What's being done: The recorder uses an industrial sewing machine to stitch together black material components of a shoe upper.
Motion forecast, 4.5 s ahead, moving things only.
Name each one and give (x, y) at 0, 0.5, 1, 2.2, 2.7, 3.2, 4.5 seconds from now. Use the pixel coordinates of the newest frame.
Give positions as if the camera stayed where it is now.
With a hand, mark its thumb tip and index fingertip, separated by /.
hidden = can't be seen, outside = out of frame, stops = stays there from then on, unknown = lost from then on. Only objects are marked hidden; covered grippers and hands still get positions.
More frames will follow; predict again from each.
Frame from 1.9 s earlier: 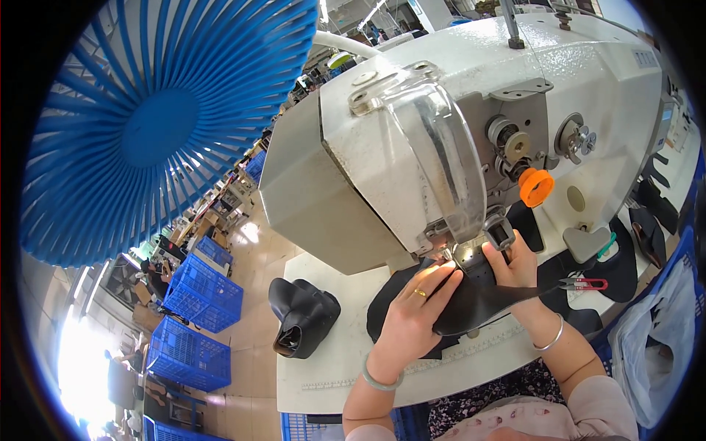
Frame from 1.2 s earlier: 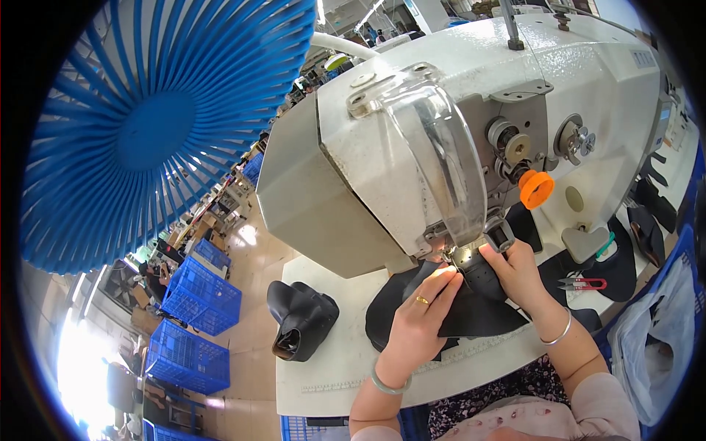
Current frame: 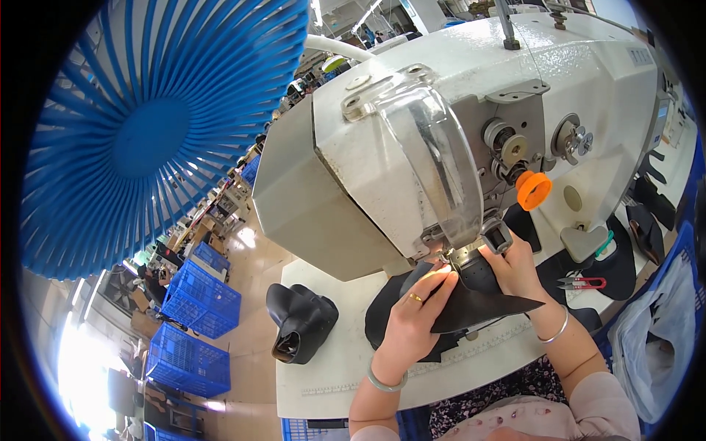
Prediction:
black stitched shoe upper: (474, 298) (470, 292) (470, 291) (477, 294) (476, 290) (483, 282) (482, 276)
left hand: (438, 312)/(456, 278) (434, 310)/(451, 274) (438, 305)/(452, 273) (426, 310)/(452, 277) (424, 306)/(450, 274) (441, 311)/(458, 275) (441, 306)/(455, 277)
right hand: (481, 244)/(486, 239) (480, 240)/(489, 241) (482, 241)/(489, 243) (481, 246)/(491, 260) (482, 243)/(498, 252) (481, 242)/(506, 248) (486, 244)/(496, 239)

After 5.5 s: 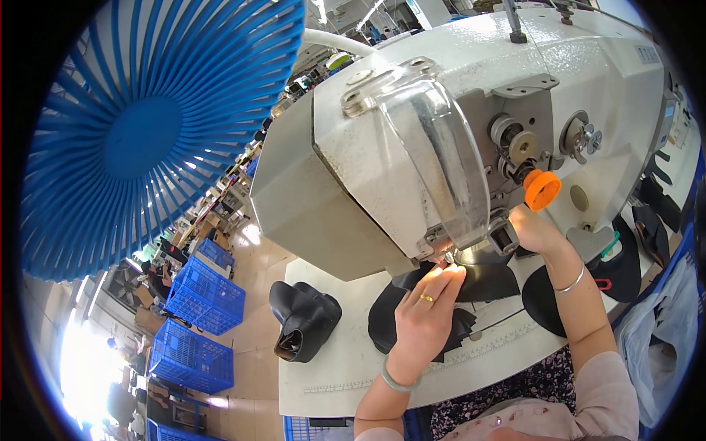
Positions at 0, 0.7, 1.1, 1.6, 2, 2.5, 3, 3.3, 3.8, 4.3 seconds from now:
black stitched shoe upper: (485, 276) (477, 277) (479, 279) (476, 279) (470, 280) (478, 280) (473, 282) (472, 281) (468, 279) (466, 276)
left hand: (447, 294)/(460, 272) (445, 298)/(455, 274) (446, 294)/(459, 274) (438, 290)/(454, 272) (432, 288)/(446, 270) (445, 301)/(457, 277) (435, 300)/(457, 275) (432, 298)/(456, 274) (433, 291)/(454, 276) (432, 287)/(452, 272)
right hand: (487, 237)/(497, 232) (492, 241)/(501, 236) (491, 247)/(505, 241) (487, 252)/(507, 252) (485, 265)/(507, 272) (487, 279)/(503, 294) (482, 275)/(495, 297) (479, 274)/(495, 298) (476, 266)/(494, 294) (478, 266)/(495, 256)

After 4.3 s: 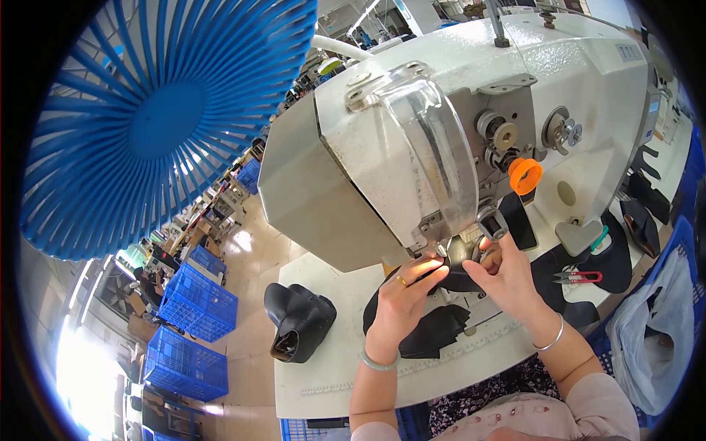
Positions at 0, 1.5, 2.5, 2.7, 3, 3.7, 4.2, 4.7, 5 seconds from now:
black stitched shoe upper: (458, 272) (469, 276) (472, 267) (475, 265) (476, 262) (475, 256) (470, 253) (480, 245) (486, 241)
right hand: (469, 262)/(486, 252) (468, 251)/(479, 235) (464, 249)/(482, 246) (466, 248)/(480, 240) (464, 246)/(467, 233) (469, 236)/(482, 230) (472, 227)/(487, 225) (463, 222)/(455, 197) (459, 218)/(452, 191)

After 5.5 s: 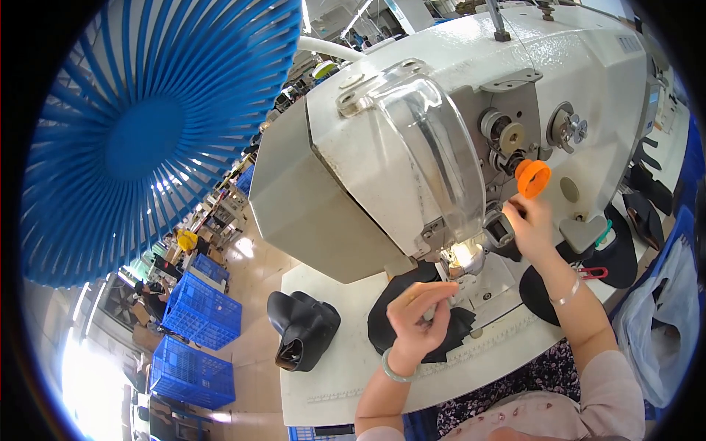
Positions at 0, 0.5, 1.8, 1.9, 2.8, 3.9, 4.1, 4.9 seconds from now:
black stitched shoe upper: (505, 245) (503, 312) (312, 341) (293, 339) (291, 332) (299, 319) stops
black shoe quarter with brown lining: (644, 219) (644, 219) (644, 219) (644, 219) (644, 219) (644, 219) (634, 209) (512, 325)
left hand: (442, 297)/(452, 289) (486, 350)/(483, 302) (303, 364)/(283, 342) (279, 357)/(260, 340) (289, 365)/(277, 356) (314, 364)/(301, 351) (320, 364)/(307, 357) (495, 344)/(502, 341)
right hand: (499, 210)/(502, 212) (558, 323)/(559, 302) (500, 345)/(490, 330) (501, 345)/(491, 331) (502, 351)/(496, 344) (655, 199)/(658, 186) (627, 232)/(633, 223) (552, 320)/(545, 288)

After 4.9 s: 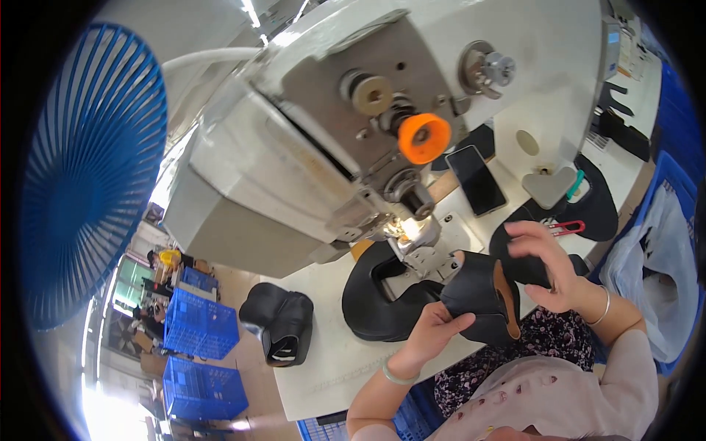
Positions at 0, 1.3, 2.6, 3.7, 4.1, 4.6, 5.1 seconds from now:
black shoe quarter with brown lining: (482, 295) (439, 250) (436, 248) (455, 235) (446, 245) (443, 246) (434, 246)
black U-shaped vamp piece: (368, 308) (424, 310) (433, 311) (430, 304) (437, 316) (432, 313) (425, 316)
left hand: (473, 314)/(480, 310) (400, 284)/(398, 256) (405, 270)/(407, 247) (402, 274)/(409, 247) (398, 271)/(402, 246) (399, 270)/(406, 245) (394, 272)/(401, 249)
right hand: (529, 285)/(515, 252) (440, 255)/(429, 247) (447, 247)/(423, 242) (467, 303)/(459, 271) (432, 257)/(449, 278) (429, 253)/(448, 280) (427, 247)/(447, 271)

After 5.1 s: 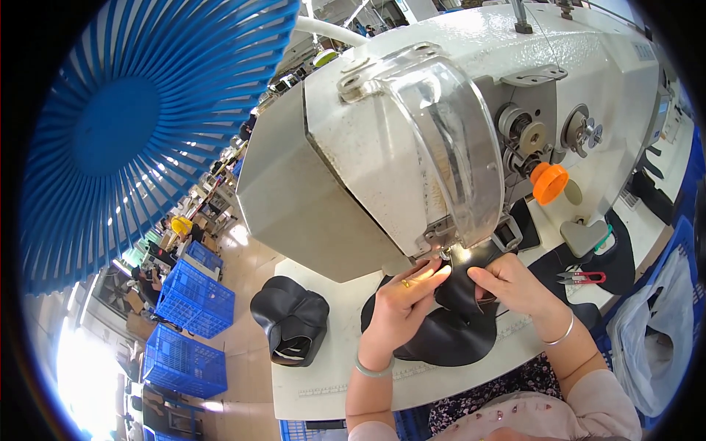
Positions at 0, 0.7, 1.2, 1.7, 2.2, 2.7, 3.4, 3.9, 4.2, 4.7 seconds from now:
black U-shaped vamp piece: (452, 338) (451, 336) (460, 332) (468, 330) (476, 327) (461, 316) (462, 326) (465, 325) (484, 322) (478, 318)
left hand: (431, 291)/(445, 271) (427, 291)/(447, 270) (436, 290)/(447, 264) (443, 290)/(447, 264) (455, 287)/(446, 265) (407, 289)/(410, 284) (490, 306)/(494, 289) (460, 348)/(463, 318) (470, 331)/(472, 318) (409, 298)/(422, 276)
right hand: (468, 273)/(480, 299) (470, 264)/(487, 271) (470, 258)/(490, 240) (468, 256)/(486, 234) (469, 249)/(479, 230) (477, 240)/(483, 235) (499, 253)/(495, 246) (481, 260)/(488, 248) (480, 256)/(491, 251) (480, 254)/(490, 252)

